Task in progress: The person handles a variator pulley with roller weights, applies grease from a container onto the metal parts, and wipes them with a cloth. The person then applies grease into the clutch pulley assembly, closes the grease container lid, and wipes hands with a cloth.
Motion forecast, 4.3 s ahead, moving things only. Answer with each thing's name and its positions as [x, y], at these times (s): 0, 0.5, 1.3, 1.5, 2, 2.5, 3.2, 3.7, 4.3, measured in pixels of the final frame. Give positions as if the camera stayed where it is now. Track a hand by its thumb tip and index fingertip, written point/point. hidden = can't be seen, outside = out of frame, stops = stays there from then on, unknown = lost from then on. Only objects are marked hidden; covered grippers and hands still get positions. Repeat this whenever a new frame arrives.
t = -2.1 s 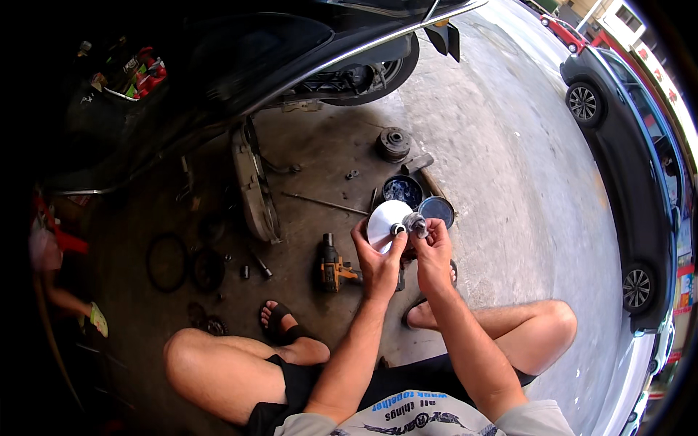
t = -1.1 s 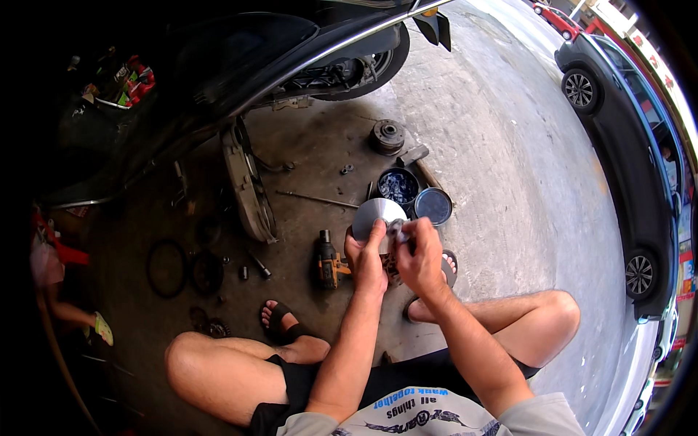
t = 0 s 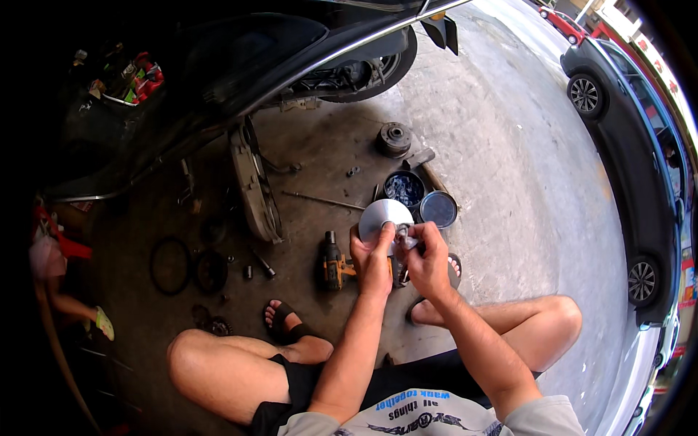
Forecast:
silver variator pulley: [386, 226] [394, 232] [386, 228] [390, 229] [387, 238] [390, 237] [394, 230] [388, 225] [372, 226]
stained white cloth: [406, 239] [393, 204] [440, 202] [420, 210] [384, 217] [388, 215] [395, 205] [397, 201] [390, 231]
left hand: [389, 225]/[374, 219] [403, 230]/[387, 221] [393, 228]/[375, 222] [401, 230]/[382, 221] [412, 238]/[392, 220] [414, 236]/[394, 219] [398, 226]/[387, 214] [380, 225]/[381, 216] [371, 225]/[376, 221]
right hand: [409, 241]/[410, 234] [401, 211]/[401, 197] [460, 196]/[457, 183] [439, 211]/[431, 186] [395, 238]/[398, 229] [399, 226]/[401, 219] [403, 212]/[401, 203] [410, 212]/[403, 198] [385, 267]/[371, 248]

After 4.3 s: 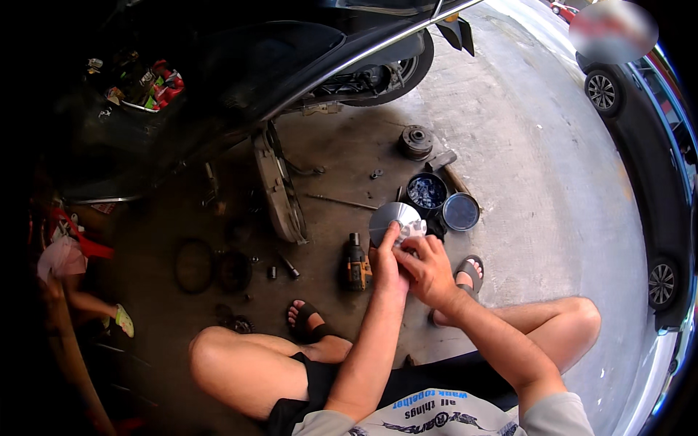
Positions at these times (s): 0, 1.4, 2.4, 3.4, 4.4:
silver variator pulley: [395, 227] [301, 208] [271, 204] [283, 178] [284, 180]
stained white cloth: [412, 231] [395, 224] hidden hidden hidden
left hand: [394, 225]/[398, 222] [291, 199]/[293, 193] [265, 199]/[267, 190] [285, 174]/[276, 169] [282, 174]/[266, 182]
right hand: [408, 267]/[394, 248] [393, 227]/[393, 217] [451, 205]/[442, 198] [384, 95]/[374, 86] [401, 122]/[392, 110]

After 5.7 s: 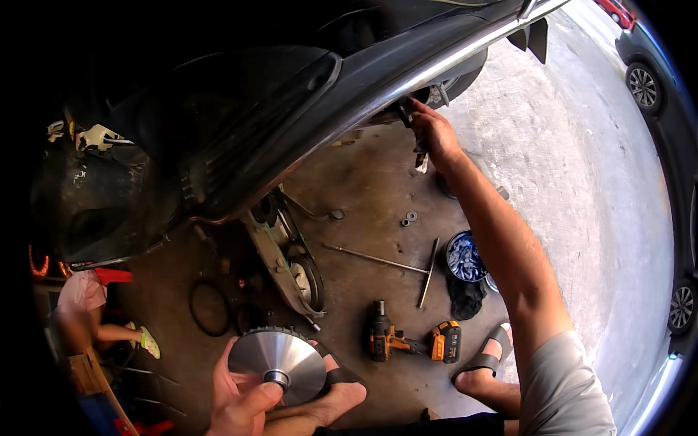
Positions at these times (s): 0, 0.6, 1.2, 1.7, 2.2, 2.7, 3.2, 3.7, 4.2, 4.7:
silver variator pulley: [277, 366] [270, 361] [263, 375] [267, 377] [262, 380] [269, 374] [273, 373] [274, 374] [266, 366] [256, 333]
stained white cloth: [421, 153] [399, 129] hidden hidden hidden [408, 134] [433, 150] [400, 156] [367, 163] [335, 171]
left hand: [280, 388]/[268, 337] [274, 385]/[263, 338] [270, 397]/[260, 346] [271, 399]/[266, 350] [264, 402]/[260, 354] [271, 397]/[260, 349] [276, 395]/[266, 341] [273, 398]/[258, 345] [270, 384]/[252, 338] [254, 344]/[231, 305]
right hand: [415, 116]/[406, 104] [412, 97]/[397, 103] [396, 124]/[397, 103] [401, 118]/[402, 108] [394, 111]/[400, 106] [413, 97]/[398, 107] [425, 111]/[413, 121] [498, 272]/[482, 255] [477, 260]/[461, 249] [293, 167]/[291, 129]

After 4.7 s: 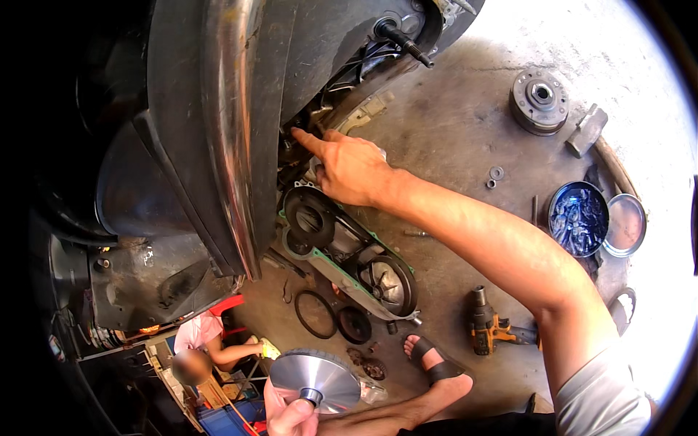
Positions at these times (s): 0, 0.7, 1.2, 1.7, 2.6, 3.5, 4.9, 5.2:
silver variator pulley: [314, 381] [311, 373] [310, 372] [310, 371] [315, 372] [323, 375] [324, 367] [321, 367]
stained white cloth: [377, 156] [367, 138] [364, 140] [360, 142] hidden [400, 222] [322, 173] [317, 163]
left hand: [304, 401]/[293, 352] [298, 394]/[291, 346] [299, 392]/[291, 341] [303, 391]/[295, 341] [306, 394]/[298, 345] [310, 402]/[293, 345] [320, 392]/[309, 334] [316, 394]/[305, 335]
right hand: [324, 175]/[303, 133] [318, 164]/[290, 132] [326, 150]/[319, 130] [309, 168]/[290, 148] [578, 216]/[546, 202] [399, 212]/[380, 204] [297, 146]/[294, 140] [298, 141]/[294, 145]

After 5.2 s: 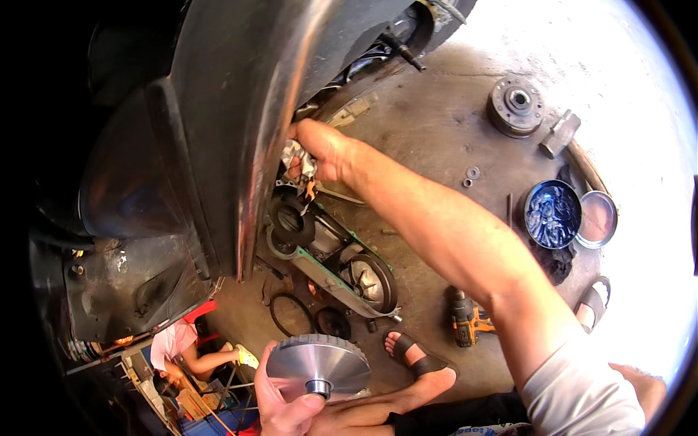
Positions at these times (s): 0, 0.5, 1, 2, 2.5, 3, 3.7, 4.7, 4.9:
silver variator pulley: [318, 368] [326, 412] [350, 435] [344, 418] [342, 310] [351, 227] [299, 168] hidden hidden
stained white cloth: [298, 163] [398, 268] [483, 321] [495, 291] [467, 305] [394, 271] hidden hidden hidden
left hand: [319, 396]/[296, 337] outside/[291, 376] outside/[334, 413] [344, 431]/[338, 392] [350, 321]/[334, 280] [358, 235]/[342, 217] [300, 172]/[284, 161] [269, 162]/[267, 155] [271, 169]/[264, 158]
right hand: [279, 140]/[276, 145] [394, 263]/[387, 234] [486, 330]/[490, 278] [494, 289]/[503, 284] [461, 284]/[460, 284] [374, 234]/[375, 253] [307, 186]/[313, 184] [285, 174]/[290, 173] [286, 175]/[287, 170]

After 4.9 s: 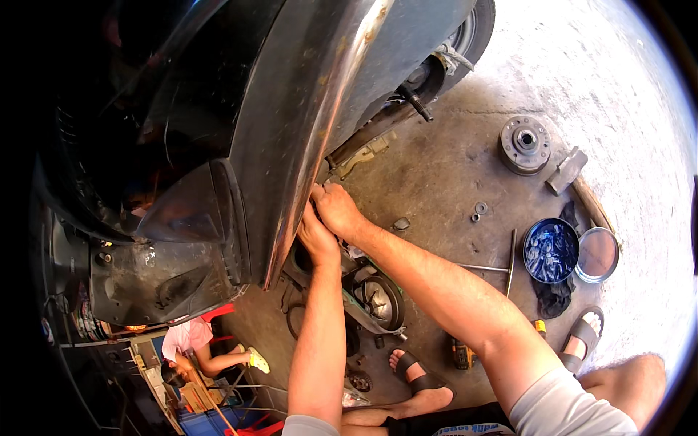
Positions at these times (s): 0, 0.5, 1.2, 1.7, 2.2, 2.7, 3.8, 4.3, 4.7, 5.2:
stained white cloth: hidden [313, 235] [317, 230] [319, 225] [334, 246] [332, 244] [328, 217] [380, 301] [391, 348] [452, 312]
left hand: [300, 196]/[294, 183] [306, 255]/[305, 236] unknown
right hand: [313, 200]/[314, 195] [308, 185]/[302, 203] [296, 169]/[286, 189] [295, 163]/[285, 182] [339, 224]/[336, 222] [338, 246]/[343, 245] [338, 229]/[348, 219] [386, 338]/[387, 317] [397, 366]/[406, 362] [608, 285]/[593, 262]

